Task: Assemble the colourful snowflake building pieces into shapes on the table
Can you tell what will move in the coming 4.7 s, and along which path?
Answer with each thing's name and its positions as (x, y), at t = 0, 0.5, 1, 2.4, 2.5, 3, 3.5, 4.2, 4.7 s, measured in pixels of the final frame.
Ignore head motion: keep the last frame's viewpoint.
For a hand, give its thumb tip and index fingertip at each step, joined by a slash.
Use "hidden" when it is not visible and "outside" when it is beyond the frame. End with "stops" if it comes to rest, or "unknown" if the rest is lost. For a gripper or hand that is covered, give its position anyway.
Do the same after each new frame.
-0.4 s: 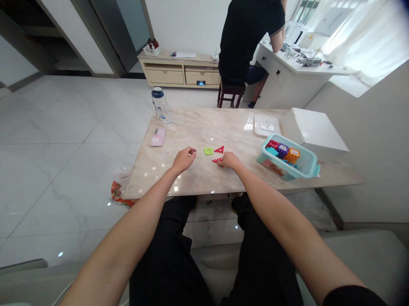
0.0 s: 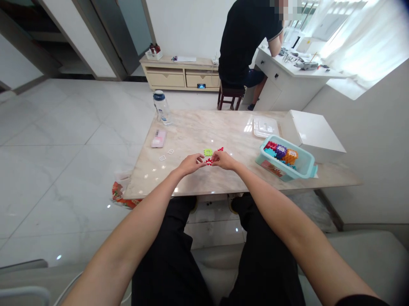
red triangular snowflake piece: (209, 162) (201, 162) (206, 159) (219, 162) (216, 160) (220, 158) (223, 156) (221, 155) (219, 157)
red triangular snowflake piece: (221, 150) (218, 152) (215, 163) (221, 164) (219, 162) (221, 153) (223, 152) (219, 158) (218, 157)
left hand: (206, 165)/(205, 161) (202, 163)/(200, 165) (201, 161)/(199, 164) (215, 162)/(211, 164) (214, 161)/(211, 164) (217, 159)/(213, 158) (219, 158)/(214, 156) (219, 153)/(215, 157) (222, 155)/(216, 160)
right hand: (212, 166)/(212, 162) (223, 160)/(221, 153) (219, 167)/(214, 164) (220, 165)/(218, 167) (219, 163)/(217, 166) (223, 155)/(223, 153) (226, 150)/(224, 153) (220, 155)/(217, 159) (215, 160)/(215, 156)

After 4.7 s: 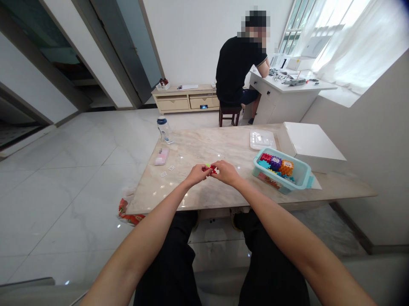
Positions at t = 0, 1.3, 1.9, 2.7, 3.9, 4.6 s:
red triangular snowflake piece: (209, 171) (209, 166) (210, 167) (209, 166) (212, 164) (294, 161)
red triangular snowflake piece: (213, 171) (215, 168) (214, 171) (214, 172) (216, 163) (297, 162)
left hand: (215, 168)/(212, 174) (215, 170)/(215, 166) (215, 170)/(214, 168) (214, 168)/(212, 167) (211, 164)/(209, 163) (213, 150)/(213, 149)
right hand: (210, 174)/(211, 170) (211, 171)/(211, 170) (211, 174)/(211, 172) (210, 174)/(210, 171) (209, 167)/(211, 163) (295, 163)/(293, 161)

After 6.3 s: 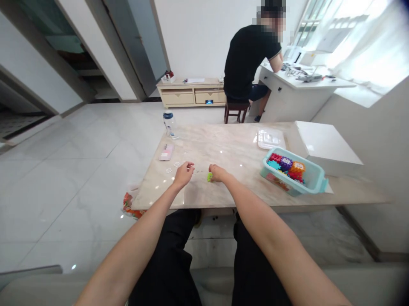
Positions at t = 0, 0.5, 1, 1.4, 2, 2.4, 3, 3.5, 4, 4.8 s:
lime green square snowflake piece: (210, 177) (261, 162) (284, 169) (284, 169) (284, 169) (284, 169) hidden hidden hidden hidden
stack of purple and blue snowflake pieces: (286, 164) (286, 164) (286, 164) (286, 164) (285, 159) (295, 153) (232, 168) (208, 178) (213, 179) (221, 182)
left hand: (194, 168)/(195, 166) (232, 158)/(232, 156) (255, 168)/(258, 166) (250, 169)/(253, 169) (235, 169)/(234, 170) (232, 168)/(231, 168) (210, 173)/(213, 170) (208, 189)/(209, 176) (208, 185)/(209, 176) (212, 167)/(211, 162)
right hand: (213, 182)/(210, 173) (267, 162)/(266, 158) (307, 164)/(299, 158) (283, 166)/(286, 157) (280, 167)/(287, 159) (289, 160)/(300, 154) (228, 174)/(231, 166) (208, 187)/(209, 175) (214, 187)/(212, 169) (255, 151)/(252, 145)

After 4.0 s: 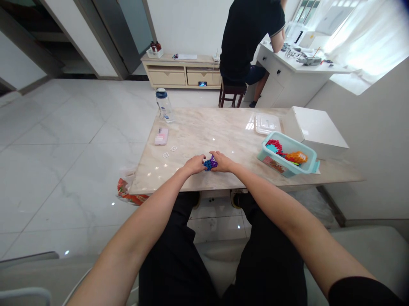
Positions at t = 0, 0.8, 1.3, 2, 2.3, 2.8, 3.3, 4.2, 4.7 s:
stack of purple and blue snowflake pieces: (210, 163) (218, 165) stops
stack of red snowflake pieces: (275, 145) (275, 145) (269, 143) (285, 137) (235, 144) (213, 157) (210, 157) (226, 158) (228, 162)
left hand: (206, 169)/(206, 160) (211, 151)/(208, 146) (220, 149)/(219, 144) (212, 150)/(212, 147) (225, 151)/(222, 146) (214, 158)/(213, 154) (211, 151)/(210, 154) (211, 156)/(210, 156) (211, 156)/(210, 155)
right hand: (212, 170)/(209, 153) (254, 134)/(251, 128) (271, 142)/(274, 151) (282, 139)/(290, 136) (240, 149)/(241, 143) (214, 164)/(210, 150) (208, 163)/(210, 155) (223, 165)/(227, 157) (227, 164)/(230, 158)

